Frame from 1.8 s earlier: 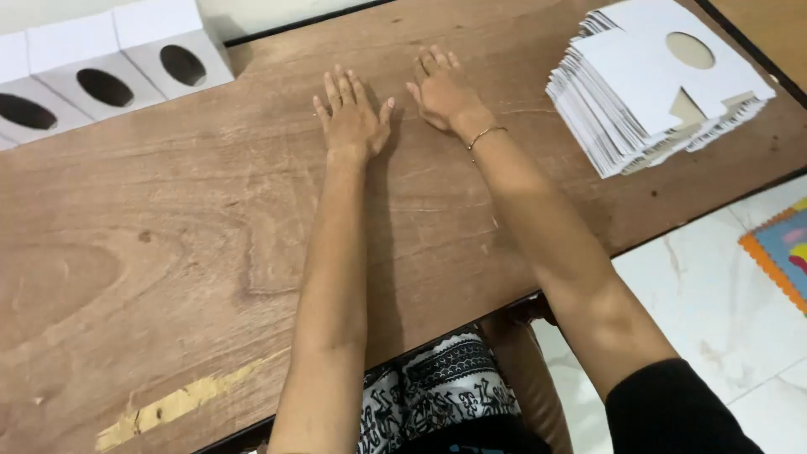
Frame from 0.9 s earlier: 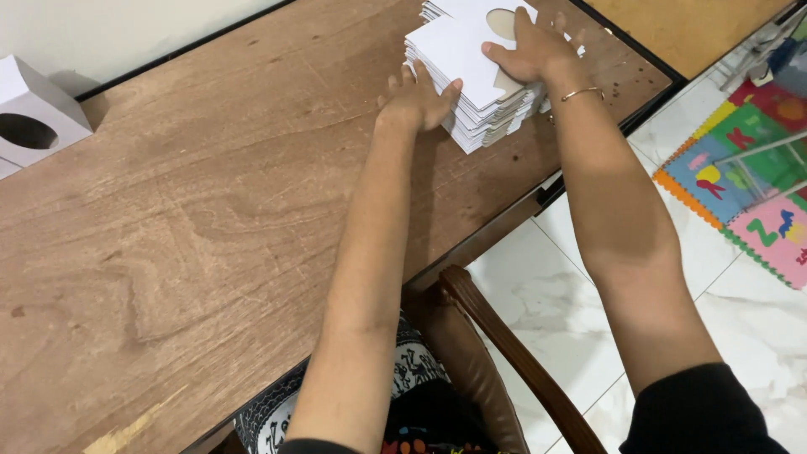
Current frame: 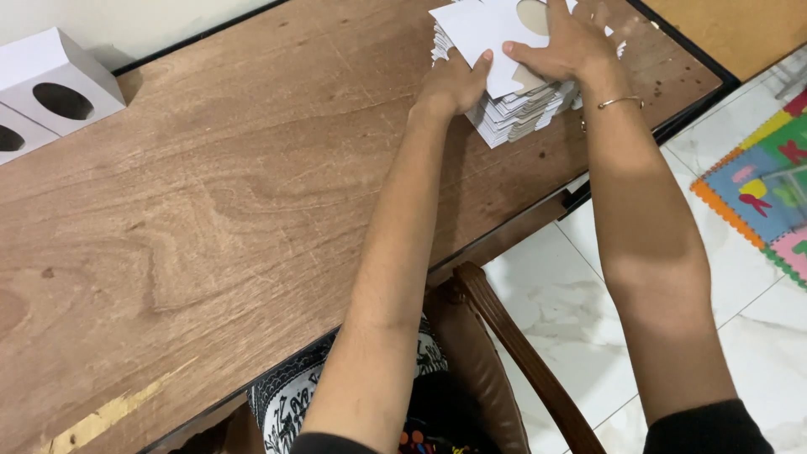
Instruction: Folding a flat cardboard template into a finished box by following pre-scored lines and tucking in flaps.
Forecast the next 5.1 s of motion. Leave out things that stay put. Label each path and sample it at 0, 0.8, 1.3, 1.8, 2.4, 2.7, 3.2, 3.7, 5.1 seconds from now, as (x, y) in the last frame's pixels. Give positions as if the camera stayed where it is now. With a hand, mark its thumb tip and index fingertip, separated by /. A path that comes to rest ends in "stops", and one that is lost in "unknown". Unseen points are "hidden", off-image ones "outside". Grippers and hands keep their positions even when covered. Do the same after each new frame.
white cardboard box template with oval window: (504, 34) (219, 135) (195, 171) (170, 192) (190, 216) (193, 208) (186, 206) (200, 237) (222, 223)
left hand: (488, 49)/(455, 57) (203, 164)/(186, 163) (204, 208)/(170, 190) (107, 263)/(176, 206) (153, 284)/(226, 274) (180, 274)/(221, 260) (186, 244)/(188, 216) (192, 261)/(191, 227) (217, 182)/(217, 178)
right hand: (507, 47)/outside (267, 122)/(299, 66) (274, 198)/(290, 126) (286, 247)/(276, 188) (281, 272)/(246, 231) (274, 253)/(249, 218) (255, 242)/(251, 219) (247, 252)/(245, 239) (238, 193)/(230, 173)

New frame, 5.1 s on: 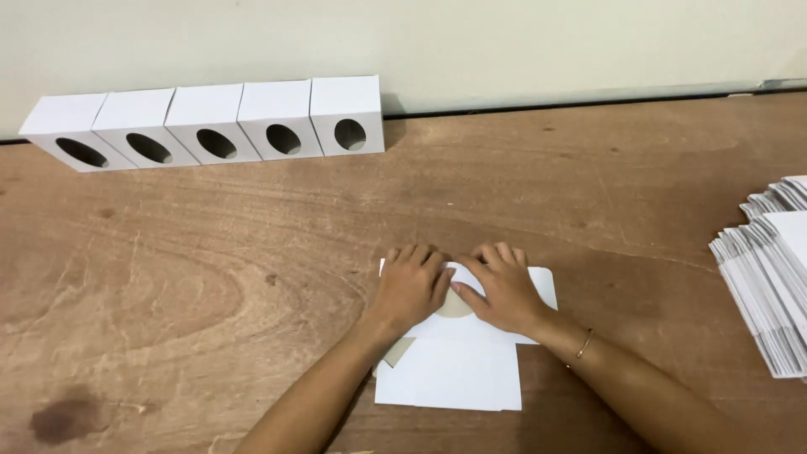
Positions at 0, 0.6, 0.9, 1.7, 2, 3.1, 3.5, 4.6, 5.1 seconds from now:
white cardboard box template with oval window: (456, 332) (459, 334) (459, 346) stops
left hand: (449, 273)/(444, 263) (452, 277)/(455, 262) (455, 281)/(456, 275) (452, 279)/(455, 275) (457, 278)/(460, 276) (459, 279)/(458, 278) (458, 279)/(457, 279) (455, 277)/(452, 279) (455, 276)/(450, 277)
right hand: (459, 288)/(456, 263) (472, 271)/(467, 266) (469, 279)/(462, 274) (474, 279)/(469, 276) (472, 281)/(469, 281) (477, 279)/(473, 281) (469, 281)/(468, 282) stops

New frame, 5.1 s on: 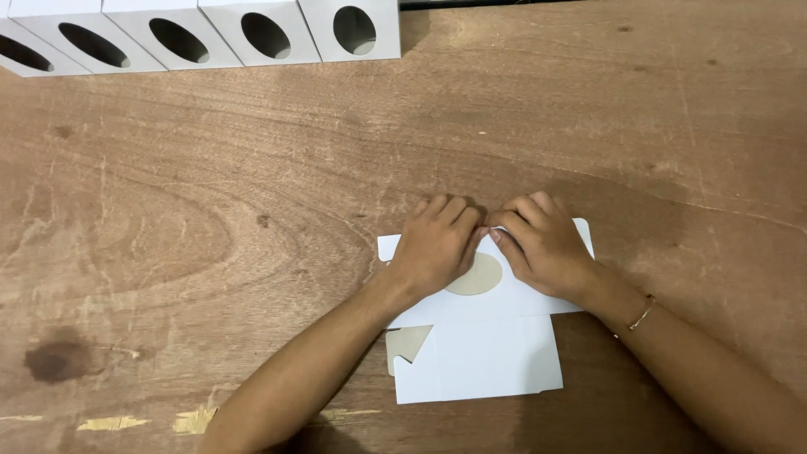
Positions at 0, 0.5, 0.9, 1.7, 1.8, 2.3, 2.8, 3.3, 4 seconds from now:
white cardboard box template with oval window: (478, 311) (479, 312) (478, 311) (478, 311) (478, 312) (481, 311) (480, 314) (487, 317) (493, 324)
left hand: (482, 226)/(475, 225) (481, 228)/(473, 226) (482, 229)/(471, 225) (482, 234)/(466, 232) (481, 233)/(465, 231) (471, 235)/(455, 232) (460, 243)/(442, 239) (458, 243)/(442, 239) (458, 244)/(443, 246)
right hand: (494, 234)/(489, 228) (495, 234)/(491, 228) (494, 233)/(492, 228) (496, 233)/(493, 228) (497, 233)/(493, 228) (497, 232)/(494, 231) (496, 234)/(493, 232) (488, 240)/(489, 237) (478, 249)/(476, 245)

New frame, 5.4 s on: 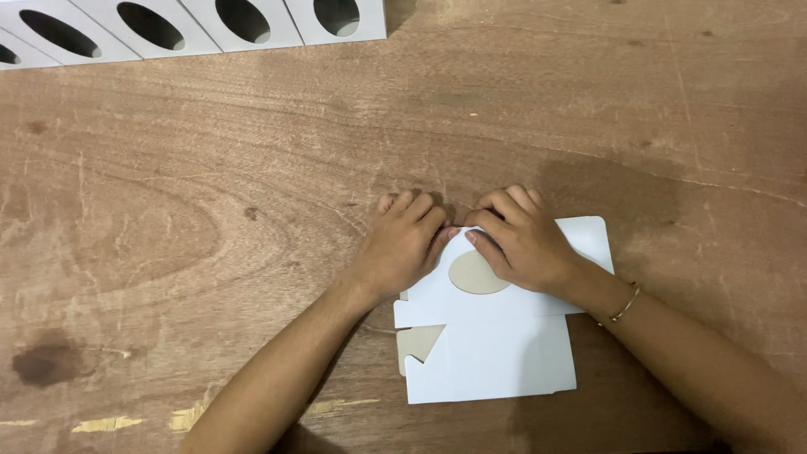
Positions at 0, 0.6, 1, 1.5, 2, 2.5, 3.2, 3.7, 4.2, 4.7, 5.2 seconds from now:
white cardboard box template with oval window: (490, 310) (491, 310) (490, 311) (489, 309) (490, 311) (491, 309) (490, 311) (485, 316) (482, 318) (477, 319) (473, 319)
left hand: (454, 231)/(442, 231) (454, 232)/(442, 231) (454, 230)/(442, 231) (453, 232)/(442, 232) (454, 233)/(443, 233) (455, 232)/(443, 232) (455, 232)/(445, 232) (460, 232)/(453, 235) stops

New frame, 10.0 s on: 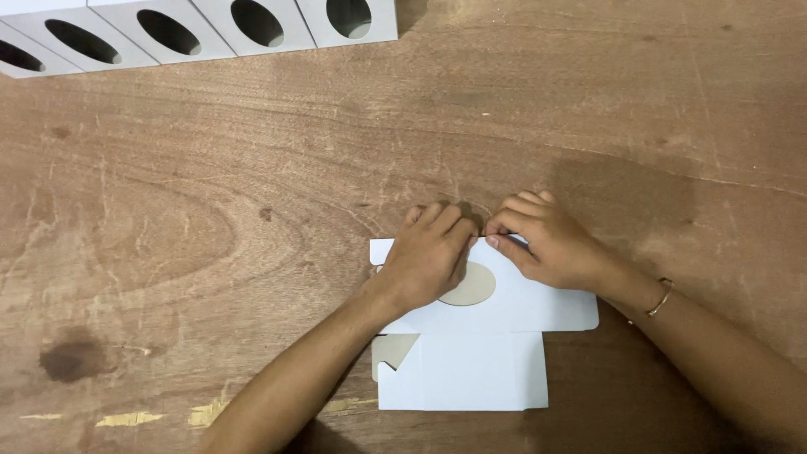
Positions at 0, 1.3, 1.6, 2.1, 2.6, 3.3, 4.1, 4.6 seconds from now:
left hand: (471, 238)/(469, 240) (476, 241)/(475, 240) (472, 240)/(470, 239) (473, 239)/(466, 240) (473, 239)/(465, 240) (470, 240)/(457, 240) (472, 240)/(454, 241) (472, 240)/(451, 237)

